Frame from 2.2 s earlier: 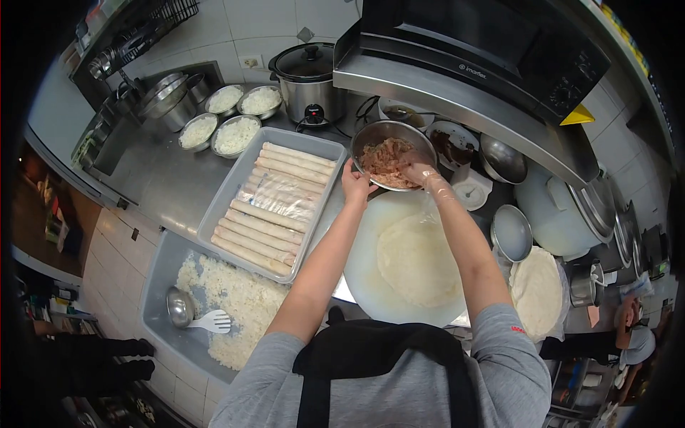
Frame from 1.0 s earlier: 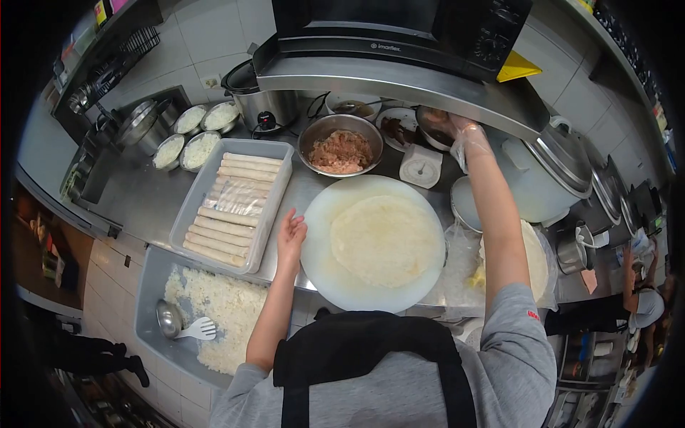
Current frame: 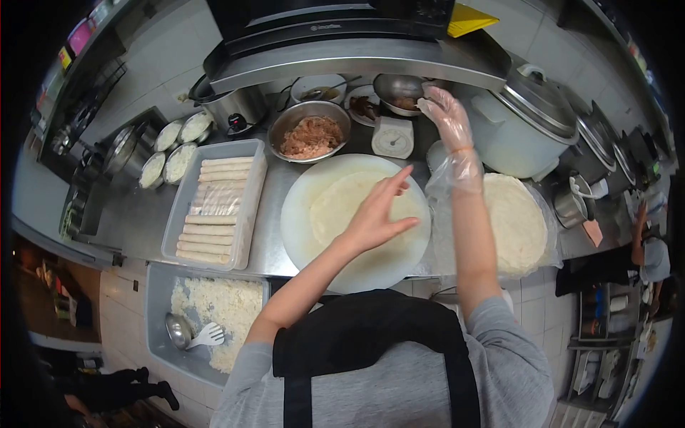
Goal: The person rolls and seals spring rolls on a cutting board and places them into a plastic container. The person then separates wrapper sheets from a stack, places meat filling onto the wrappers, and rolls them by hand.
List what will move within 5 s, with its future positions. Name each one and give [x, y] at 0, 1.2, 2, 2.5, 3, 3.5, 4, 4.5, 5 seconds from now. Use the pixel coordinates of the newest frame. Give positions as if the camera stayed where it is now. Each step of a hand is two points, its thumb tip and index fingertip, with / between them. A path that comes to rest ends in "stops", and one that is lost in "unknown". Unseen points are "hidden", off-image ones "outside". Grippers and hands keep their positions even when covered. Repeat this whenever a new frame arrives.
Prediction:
left hand: [411, 214]/[409, 169] [299, 257]/[300, 235] [296, 273]/[297, 255] [314, 273]/[316, 256] [334, 268]/[338, 252] [341, 255]/[345, 240] [341, 253]/[346, 239] [338, 260]/[343, 245] [342, 261]/[347, 249]
right hand: [427, 102]/[427, 90] [300, 146]/[298, 141] [312, 143]/[310, 140] [319, 134]/[317, 134] [397, 84]/[389, 92] [398, 85]/[401, 81] [404, 74]/[406, 74] [410, 62]/[408, 58] [311, 140]/[313, 135]

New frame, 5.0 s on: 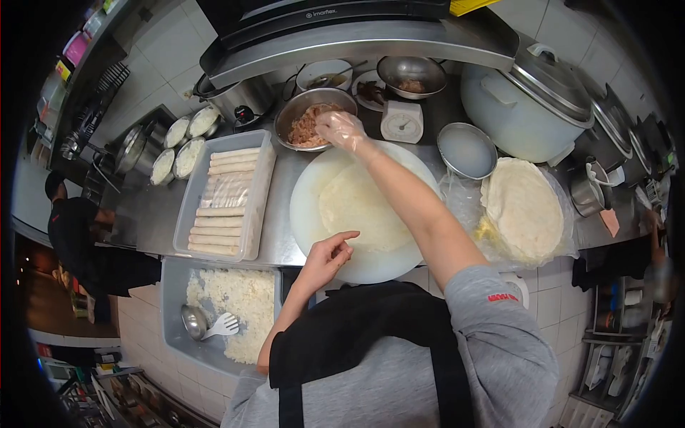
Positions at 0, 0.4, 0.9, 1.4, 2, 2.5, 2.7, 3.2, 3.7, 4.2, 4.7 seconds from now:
small steel bowl: [411, 77] [411, 77] [421, 92] [419, 100] [408, 76] stops
portion of meat filling: [411, 86] [411, 86] [411, 97] [409, 116] [404, 183] [379, 206] [369, 215] [369, 209] [365, 212] stops
left hand: [350, 250]/[355, 237] [370, 97]/[363, 89] [393, 100]/[389, 75] [388, 108]/[386, 80] [387, 83]/[369, 73] [367, 253]/[371, 242] [365, 256]/[370, 245] [364, 257]/[370, 245] [372, 258]/[373, 231] [418, 255]/[436, 227] [371, 263]/[374, 248]
right hand: [316, 128]/[319, 123] [422, 130]/[412, 126] [431, 97]/[435, 88] [404, 115]/[406, 110] [397, 181]/[398, 182] [363, 205]/[365, 197] [367, 205]/[366, 192] [374, 209]/[377, 182] [366, 200]/[375, 171] [421, 154]/[410, 140] [374, 219]/[372, 199]

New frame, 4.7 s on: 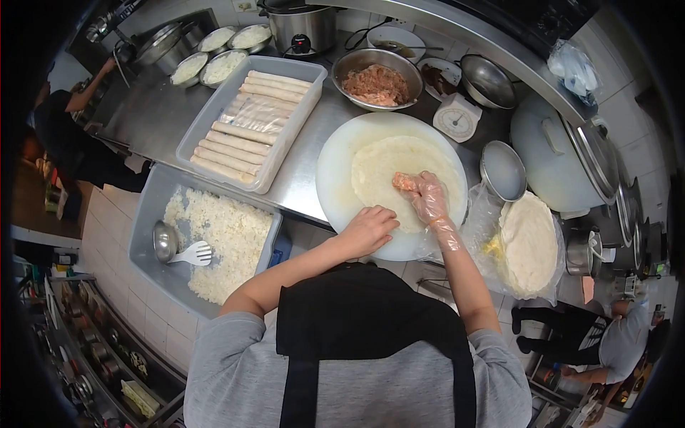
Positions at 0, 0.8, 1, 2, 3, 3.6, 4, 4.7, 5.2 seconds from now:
portion of meat filling: [408, 184] [398, 178] [390, 177] [389, 179] [379, 172] [376, 173] [391, 180] [390, 177] [387, 174]
left hand: [389, 239]/[397, 225] [376, 231]/[384, 209] [377, 232]/[385, 210] [374, 232]/[385, 211] [358, 217]/[364, 194] unknown
right hand: [404, 197]/[408, 177] [402, 205]/[405, 172] [392, 202]/[392, 174] [379, 181]/[389, 175] [386, 179]/[392, 172] [371, 173]/[381, 171] [363, 170]/[371, 161] [361, 169]/[368, 164] [392, 186]/[397, 175]

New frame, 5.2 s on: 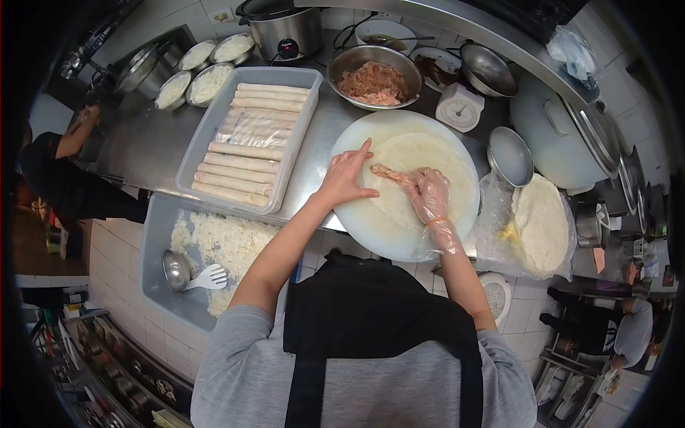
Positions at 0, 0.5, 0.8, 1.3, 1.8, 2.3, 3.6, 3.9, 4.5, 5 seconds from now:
right hand: [407, 188]/[410, 176] [410, 192]/[415, 179] [391, 181]/[398, 178] [399, 187]/[405, 174] [412, 188]/[414, 177] [415, 194]/[419, 181] [423, 201]/[427, 184] [421, 194]/[422, 181] [423, 198]/[427, 179] [430, 200]/[434, 189]

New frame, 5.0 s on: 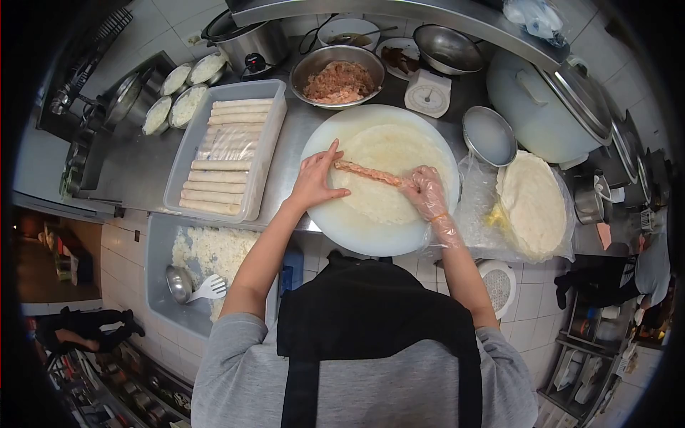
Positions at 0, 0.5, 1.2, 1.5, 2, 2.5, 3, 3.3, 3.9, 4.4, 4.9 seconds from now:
portion of meat filling: [375, 174] [376, 175] [378, 175] [380, 176] [382, 177] [385, 177] [387, 177] [387, 177] [390, 178] [377, 176] [378, 178]
right hand: [403, 191]/[406, 179] [409, 187]/[406, 173] [408, 191]/[410, 179] [418, 189]/[416, 178] [415, 196]/[418, 180] [418, 194]/[421, 180] [425, 191]/[427, 177] [425, 195]/[428, 183] [434, 198]/[440, 175] [381, 182]/[384, 172] [358, 174]/[362, 165]

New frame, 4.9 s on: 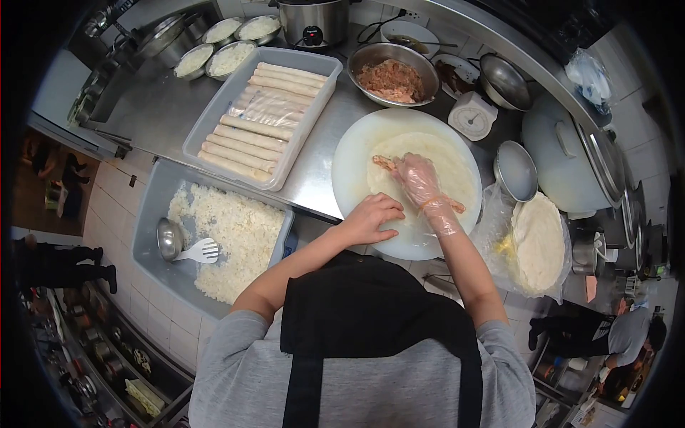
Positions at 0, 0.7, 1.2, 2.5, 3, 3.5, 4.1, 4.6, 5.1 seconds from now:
round spring roll wrapper: [421, 181] [421, 181] [421, 181] [422, 181] [429, 170] [425, 163] [429, 168] [425, 169] [423, 166]
left hand: [394, 235]/[402, 219] [371, 187]/[372, 171] [372, 177]/[369, 154] [399, 214]/[398, 210] [414, 192]/[412, 187] [423, 185]/[434, 170] [399, 172]/[403, 159] [430, 193]/[432, 177] [454, 208]/[453, 194]
right hand: [395, 173]/[399, 166] [377, 161]/[381, 157] [379, 166]/[384, 160] [452, 216]/[461, 201] [448, 215]/[470, 189] [462, 182]/[470, 177] [452, 201]/[460, 194] [454, 162]/[455, 171] [458, 158]/[454, 165]

